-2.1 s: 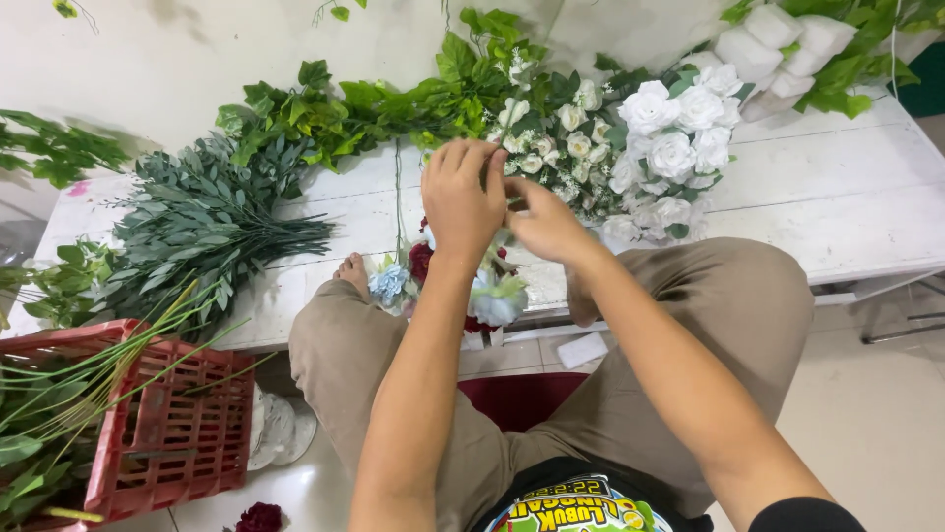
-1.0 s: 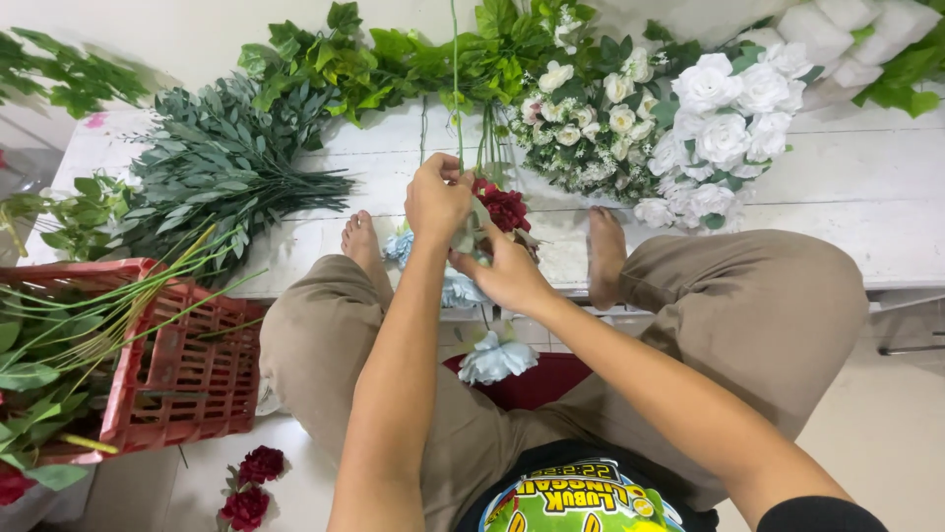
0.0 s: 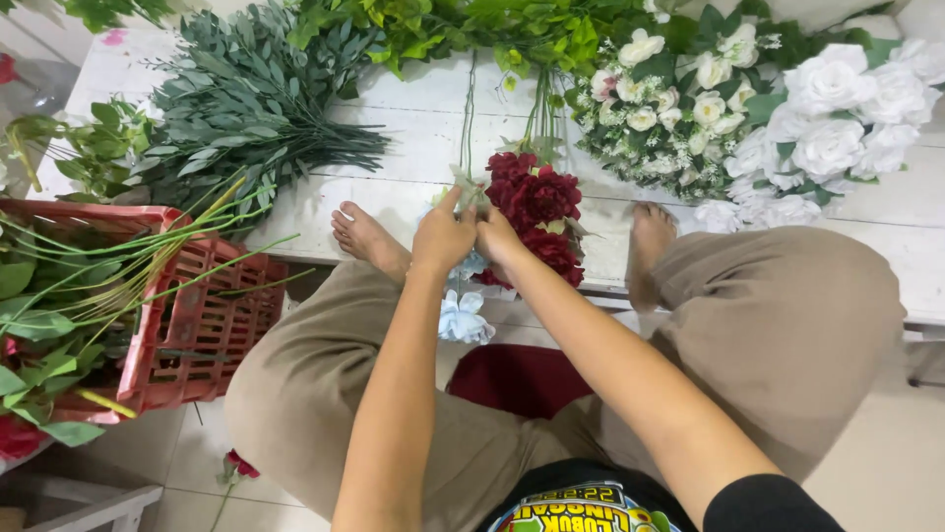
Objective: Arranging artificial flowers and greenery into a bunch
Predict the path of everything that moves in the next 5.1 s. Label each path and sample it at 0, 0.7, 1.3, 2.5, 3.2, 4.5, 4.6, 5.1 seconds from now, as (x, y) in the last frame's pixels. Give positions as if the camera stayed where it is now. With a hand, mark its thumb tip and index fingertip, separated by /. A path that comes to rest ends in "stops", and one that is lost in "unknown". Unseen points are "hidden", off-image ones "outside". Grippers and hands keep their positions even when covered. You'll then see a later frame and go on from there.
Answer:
light blue artificial flower stem: (467, 254) (467, 224) (449, 219) (443, 210) stops
red artificial peony stem: hidden hidden hidden outside outside outside outside (684, 43)
left hand: (470, 207)/(457, 192) (460, 175)/(458, 181) (426, 182)/(415, 175) (131, 339)/(108, 342) (66, 220)/(49, 203) (693, 121)/(690, 80) (686, 124)/(689, 82) (678, 138)/(693, 100)
right hand: (472, 231)/(464, 220) (462, 197)/(467, 189) (439, 193)/(451, 180) (176, 329)/(142, 328) (136, 216)/(112, 219) (706, 192)/(676, 209) (694, 192)/(662, 207) (671, 194)/(650, 209)

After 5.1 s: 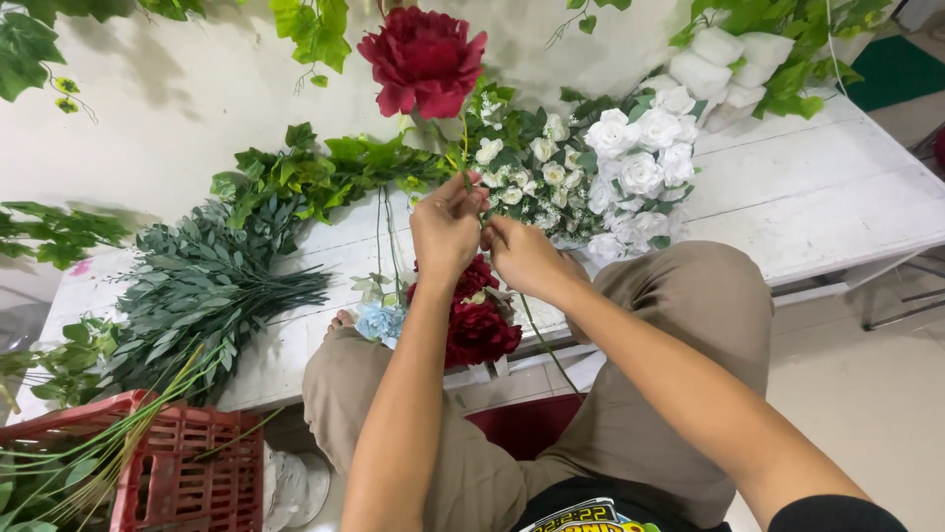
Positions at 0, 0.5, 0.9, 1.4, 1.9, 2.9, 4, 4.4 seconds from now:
red artificial peony stem: (450, 145) (425, 127) (449, 130) (396, 118) (435, 118) (466, 108) (433, 96) (385, 125)
left hand: (476, 198)/(475, 173) (473, 190)/(467, 167) (475, 201)/(477, 180) (456, 180)/(444, 151) (475, 200)/(468, 166) (472, 204)/(475, 169) (466, 199)/(466, 168) (439, 189)/(426, 161)
right hand: (491, 233)/(486, 249) (492, 222)/(480, 239) (486, 228)/(477, 244) (489, 232)/(474, 248) (494, 233)/(485, 252) (489, 247)/(483, 259) (477, 262)/(475, 259) (477, 278)/(477, 287)

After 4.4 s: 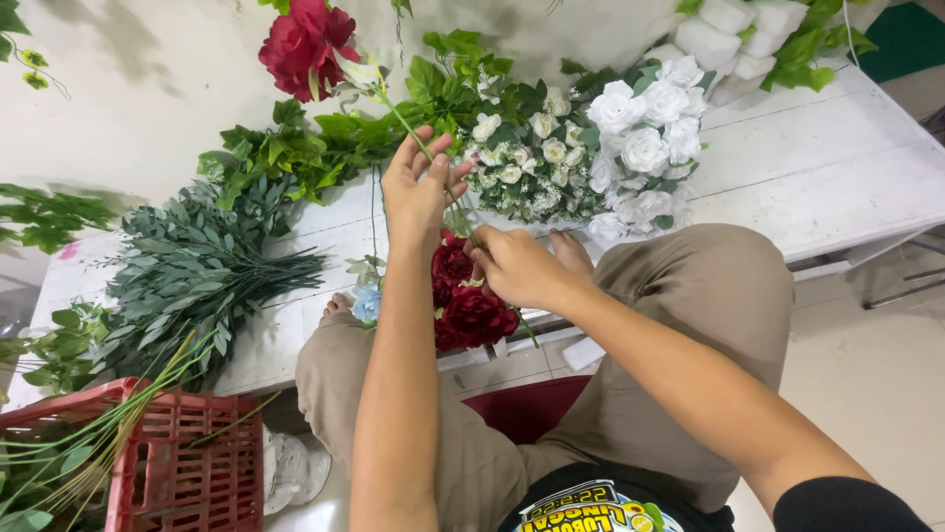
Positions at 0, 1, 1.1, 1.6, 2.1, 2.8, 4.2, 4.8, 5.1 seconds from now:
red artificial peony stem: (380, 92) (426, 103) (430, 105) (438, 112) (428, 111) (419, 108) (430, 125) (431, 104) (401, 103)
left hand: (438, 162)/(424, 131) (452, 153)/(435, 129) (450, 160)/(441, 130) (458, 165)/(449, 127) (452, 163)/(429, 129) (449, 150)/(441, 132) (423, 153)/(427, 148) (445, 150)/(445, 144) (424, 153)/(428, 141)
right hand: (479, 255)/(479, 264) (490, 220)/(475, 226) (484, 226)/(471, 233) (485, 230)/(476, 248) (481, 230)/(469, 243) (478, 229)/(467, 244) (460, 272)/(466, 266) (479, 235)/(471, 225) (467, 248)/(459, 232)

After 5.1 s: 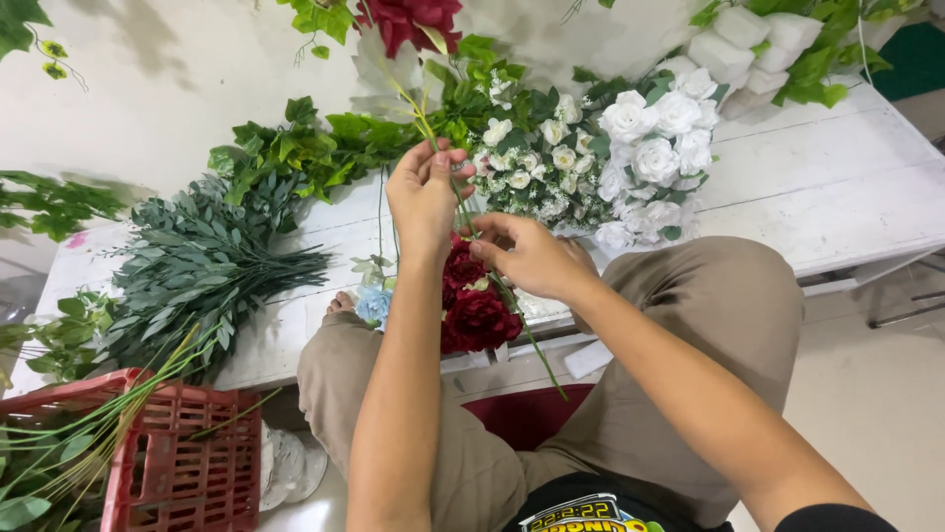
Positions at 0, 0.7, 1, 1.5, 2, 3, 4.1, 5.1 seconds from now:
red artificial peony stem: (416, 103) (412, 96) (424, 94) (433, 73) (377, 48) (329, 94) (321, 37) (311, 49)
left hand: (438, 154)/(442, 142) (441, 144)/(446, 135) (441, 141)/(440, 132) (478, 158)/(477, 148) (434, 142)/(434, 126) (458, 172)/(468, 167) (460, 157)/(464, 148) (430, 155)/(432, 139)
right hand: (477, 250)/(469, 233) (477, 240)/(468, 226) (477, 239)/(467, 227) (484, 214)/(482, 197) (480, 262)/(466, 250) (502, 221)/(484, 225) (494, 212)/(482, 231) (487, 221)/(478, 236)

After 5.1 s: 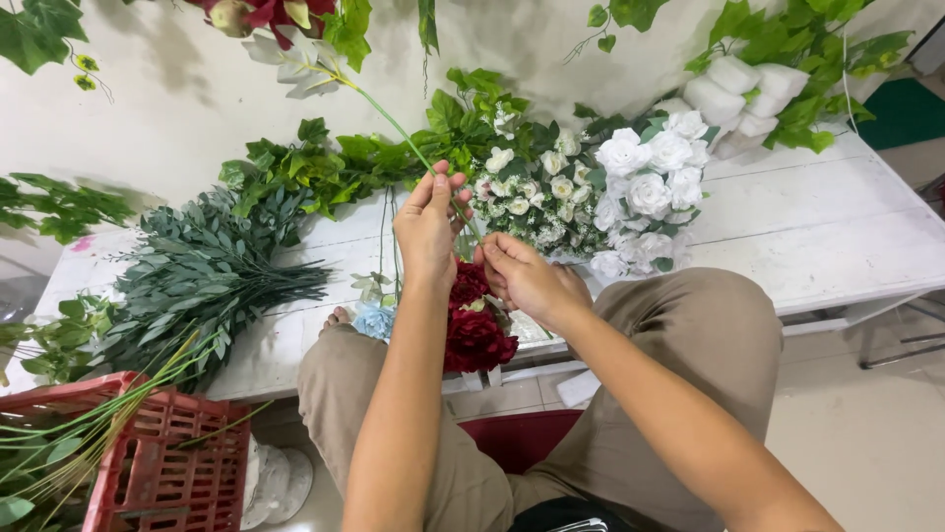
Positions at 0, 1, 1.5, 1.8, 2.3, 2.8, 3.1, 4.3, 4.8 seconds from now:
red artificial peony stem: (337, 77) (405, 132) (420, 147) (416, 158) (423, 166) (417, 158) (421, 157) (404, 171) (415, 170)
left hand: (438, 178)/(441, 163) (405, 183)/(411, 168) (447, 186)/(445, 172) (423, 175)/(423, 174) (443, 187)/(439, 181) (430, 183)/(433, 177) (438, 186)/(434, 170) (419, 193)/(415, 175) (428, 193)/(428, 177)
right hand: (488, 242)/(478, 255) (461, 331)/(462, 333) (471, 248)/(463, 240) (474, 266)/(464, 279) (466, 242)/(468, 274) (467, 256)/(467, 293) (467, 262)/(466, 298) (469, 290)/(467, 321) (469, 302)/(475, 335)

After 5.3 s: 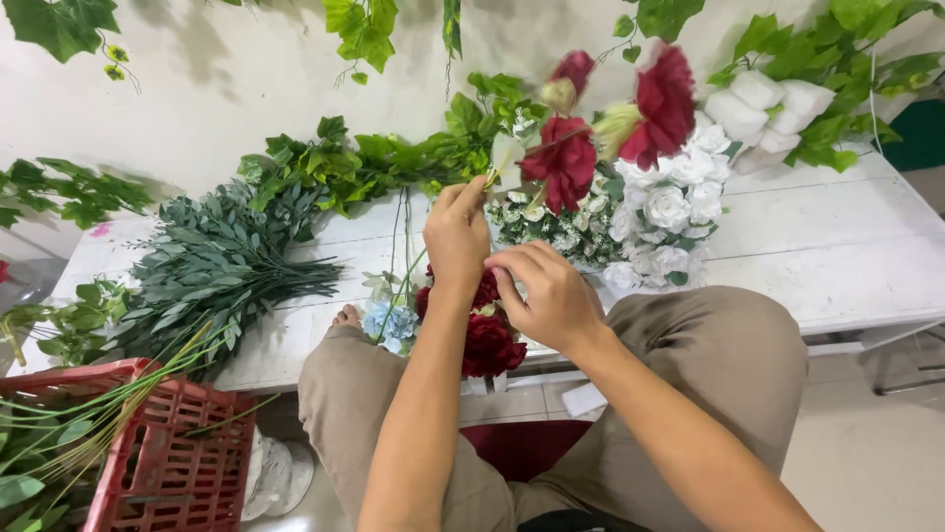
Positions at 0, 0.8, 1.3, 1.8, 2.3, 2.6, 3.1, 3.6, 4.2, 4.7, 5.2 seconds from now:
red artificial peony stem: (524, 160) (504, 228) (522, 222) (491, 222) (496, 223) (495, 214) (482, 207) (498, 225) (515, 244) (493, 256) (479, 304)
left hand: (475, 198)/(486, 179) (481, 194)/(499, 192) (540, 235)/(507, 205) (500, 217)/(467, 191) (523, 220)/(455, 183) (529, 224)/(464, 187) (519, 221)/(502, 210) (477, 194)/(489, 203) (511, 213)/(524, 239) (503, 244)/(492, 251) (468, 296)/(461, 301)
right hand: (500, 266)/(486, 264) (505, 260)/(526, 202) (522, 224)/(521, 233) (502, 246)/(516, 217) (510, 227)/(516, 206) (508, 207)/(513, 195) (512, 203)/(503, 197) (511, 206)/(517, 194) (546, 199)/(523, 203) (500, 255)/(496, 238) (489, 307)/(470, 292)

